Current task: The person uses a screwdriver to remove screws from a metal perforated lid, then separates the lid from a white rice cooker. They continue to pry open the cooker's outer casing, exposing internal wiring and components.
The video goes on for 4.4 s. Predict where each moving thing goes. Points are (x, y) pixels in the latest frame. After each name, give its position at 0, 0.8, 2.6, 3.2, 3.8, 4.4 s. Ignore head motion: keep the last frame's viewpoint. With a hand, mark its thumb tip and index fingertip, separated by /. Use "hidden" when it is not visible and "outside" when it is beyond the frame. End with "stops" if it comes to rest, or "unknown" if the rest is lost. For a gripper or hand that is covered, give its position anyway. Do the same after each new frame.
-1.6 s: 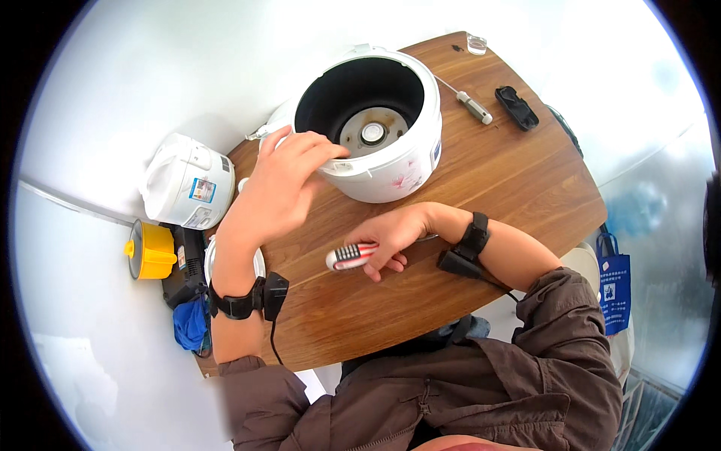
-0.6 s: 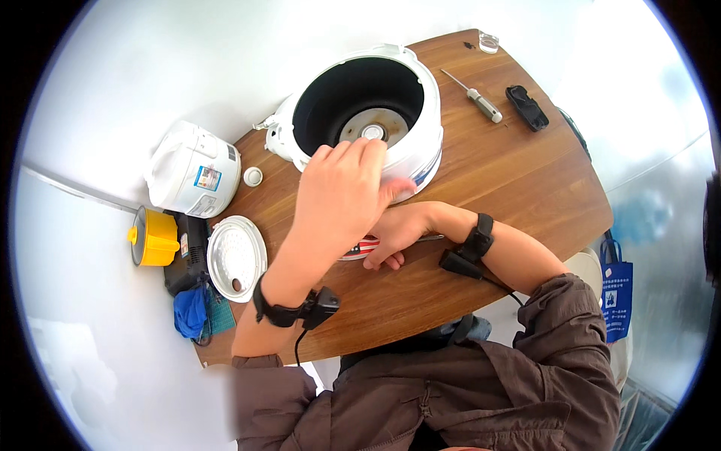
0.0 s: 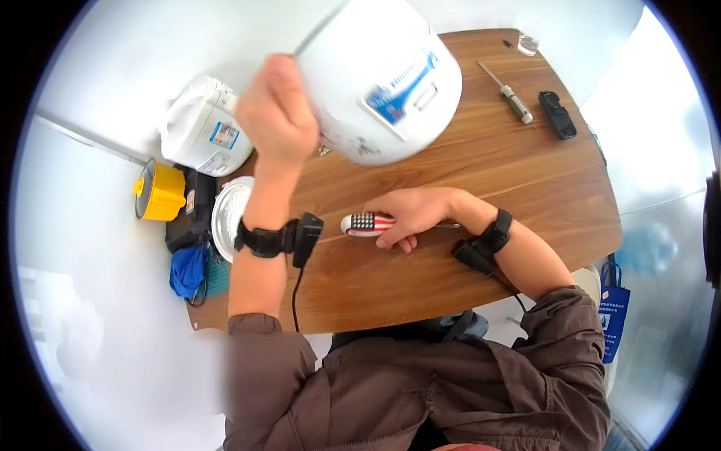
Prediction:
white floral rice cooker body: (377, 79) (279, 236) (278, 213) (284, 216) (285, 226) (288, 223)
white plastic cooker base cover: (419, 130) (329, 281) (326, 259) (334, 264) (327, 274) (330, 280)
stars-and-stripes screwdriver: (377, 224) (423, 145) (417, 148) stops
grey-handled flat screwdriver: (511, 97) (511, 97) (511, 97) (511, 97) (511, 97) (511, 80)
left hand: (282, 64)/(291, 84) (186, 257)/(213, 219) (207, 221)/(241, 204) (208, 230)/(232, 199) (217, 223)/(249, 196) (191, 234)/(217, 204)
right hand: (381, 246)/(377, 234) (419, 160)/(415, 134) (355, 174)/(353, 169) (350, 168)/(353, 184) (423, 77)/(427, 68) (508, 82)/(514, 72)

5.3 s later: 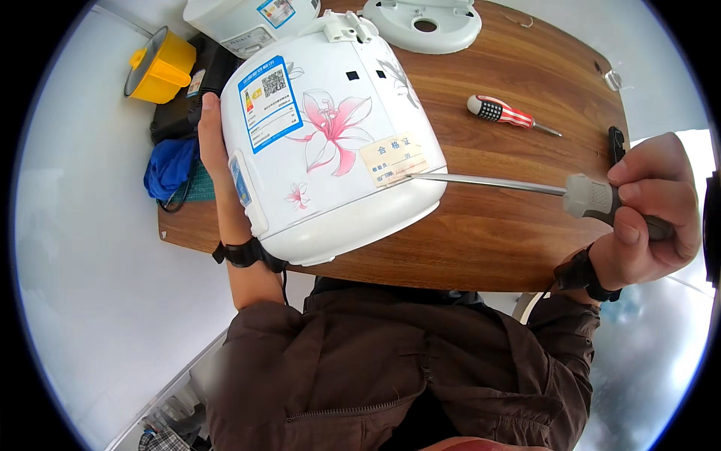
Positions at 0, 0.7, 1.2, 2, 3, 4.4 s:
white floral rice cooker body: (327, 138) (329, 135) (344, 145) (338, 139) hidden (359, 135)
white plastic cooker base cover: (360, 228) (357, 222) (362, 235) (367, 226) hidden (398, 222)
grey-handled flat screwdriver: (588, 196) (585, 221) (534, 93) hidden (525, 169) (611, 199)
left hand: (203, 103)/(236, 94) (204, 87)/(230, 97) (221, 83)/(251, 90) (217, 101)/(262, 80) unknown
right hand: (603, 222)/(627, 191) (611, 222)/(633, 222) (516, 41)/(538, 50) unknown

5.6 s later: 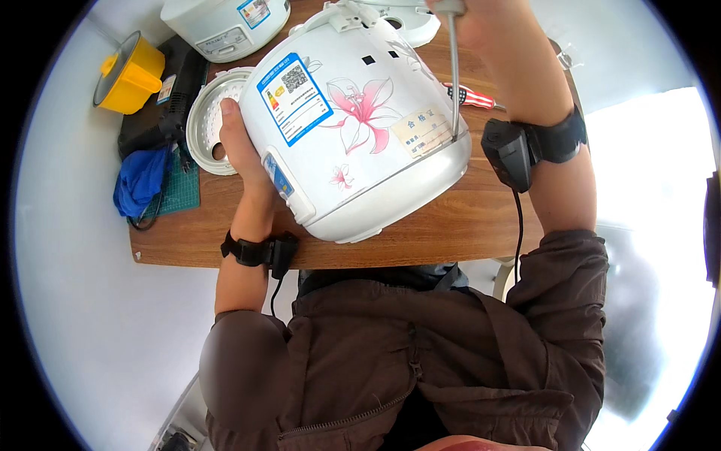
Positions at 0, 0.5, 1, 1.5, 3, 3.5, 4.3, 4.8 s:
white floral rice cooker body: (351, 122) (388, 123) (415, 115) (425, 102) (423, 127) (418, 116) (423, 108) (434, 99)
white plastic cooker base cover: (397, 203) (425, 201) (433, 187) (436, 175) (427, 215) (430, 192) (441, 180) (453, 161)
grey-handled flat screwdriver: (451, 14) (600, 129) (606, 169) (599, 184) (585, 137) (604, 209) (593, 234) (600, 83)
left hand: (226, 101)/(277, 91) (266, 67)/(302, 83) (316, 26)/(342, 57) (361, 14)/(361, 43) (353, 13)/(358, 58) (346, 13)/(354, 55) (368, 2)/(373, 45) outside/(384, 25)
right hand: outside (681, 106)/(669, 123) (681, 182)/(661, 194) (678, 192)/(650, 207) (645, 99)/(638, 115) (673, 267)/(653, 259) (659, 326)/(620, 309) unknown

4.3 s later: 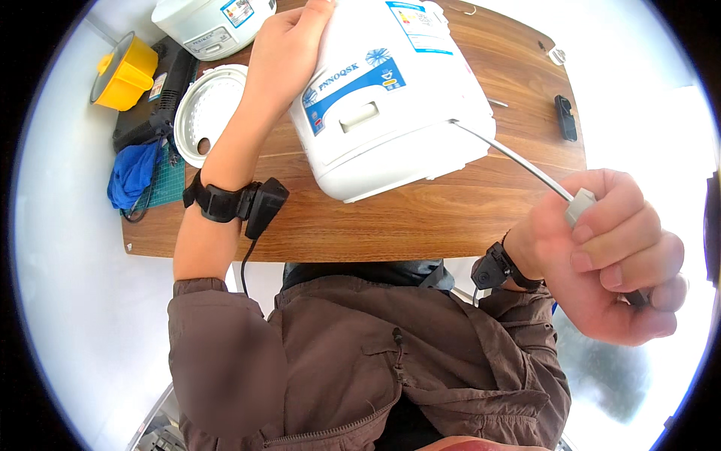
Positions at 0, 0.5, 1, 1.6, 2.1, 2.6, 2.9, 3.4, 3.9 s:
white floral rice cooker body: (389, 90) (403, 83) (409, 90) (442, 105) (441, 96) (440, 87) (418, 98) (417, 104) (398, 84)
white plastic cooker base cover: (411, 165) (427, 145) (418, 158) (450, 163) (449, 159) (465, 157) (427, 186) (425, 200) (423, 194)
grey-handled flat screwdriver: (580, 206) (566, 32) (495, 45) (447, 128) (472, 72) (604, 87) (625, 130) (599, 144) (525, 53)
left hand: outside/(336, 32) outside/(350, 15) outside/(381, 10) (464, 5)/(439, 6) (492, 18)/(472, 12) (431, 10)/(417, 27) (396, 14)/(387, 20) (378, 17)/(376, 19) outside/(356, 9)

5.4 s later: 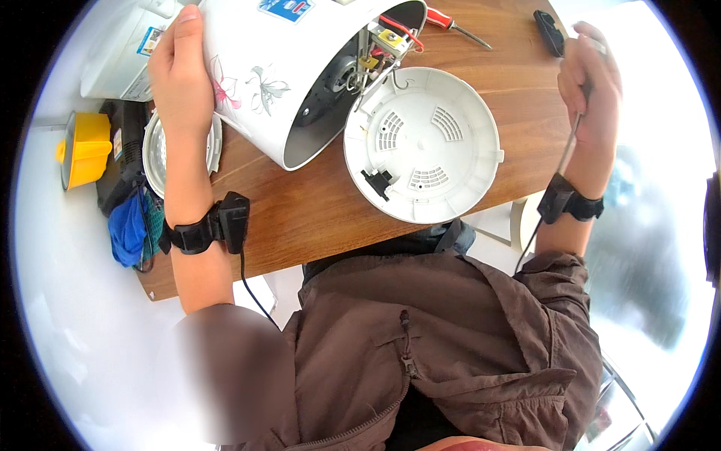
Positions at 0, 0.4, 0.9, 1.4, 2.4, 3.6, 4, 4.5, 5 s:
white floral rice cooker body: (302, 62) (298, 60) (290, 61) (293, 59) (285, 62) (276, 68) (275, 72) (321, 69) (368, 75)
white plastic cooker base cover: (422, 144) (421, 144) (507, 124) outside outside stops
stars-and-stripes screwdriver: (443, 20) (443, 20) (443, 20) (443, 20) (443, 20) (443, 20) outside hidden hidden
grey-handled flat screwdriver: (580, 113) (492, 98) (573, 79) (561, 53) (481, 44) outside stops
left hand: (181, 22)/(196, 19) (180, 22)/(203, 23) (172, 45)/(203, 48) (174, 48)/(210, 49) (172, 55)/(202, 64) (165, 67)/(201, 63) (152, 84)/(191, 71) (210, 58)/(240, 43) (277, 57)/(299, 49)
right hand: (581, 43)/(565, 33) (466, 105)/(476, 91) (547, 81)/(545, 73) (555, 16)/(554, 15) (477, 46)/(468, 25) outside (415, 4)/outside unknown

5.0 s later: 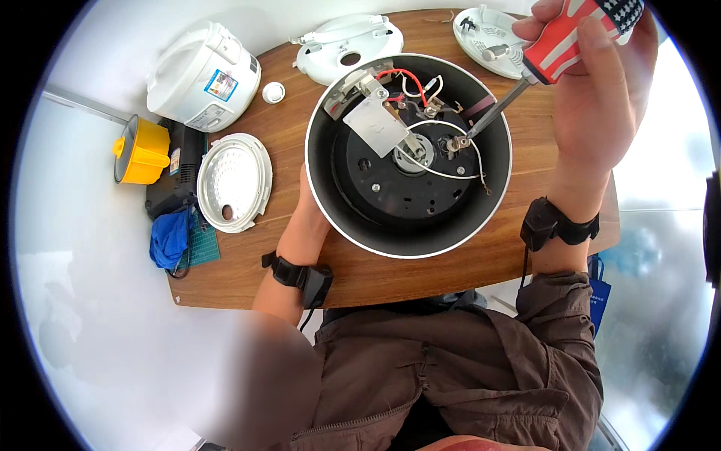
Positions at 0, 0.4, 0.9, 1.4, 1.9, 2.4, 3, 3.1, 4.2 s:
white floral rice cooker body: (408, 153) (412, 159) (417, 157) (412, 152) (420, 166) stops
stars-and-stripes screwdriver: (563, 39) (526, 37) (530, 38) (512, 24) (509, 27) (527, 46) (499, 72) (510, 79) (508, 66)
left hand: (331, 125)/(351, 119) (336, 142)/(348, 133) (317, 132)/(335, 112) (288, 156)/(334, 131) (283, 156)/(335, 124) (287, 165)/(323, 105) (308, 210)/(311, 118) (307, 207)/(311, 119) (310, 200)/(315, 118)

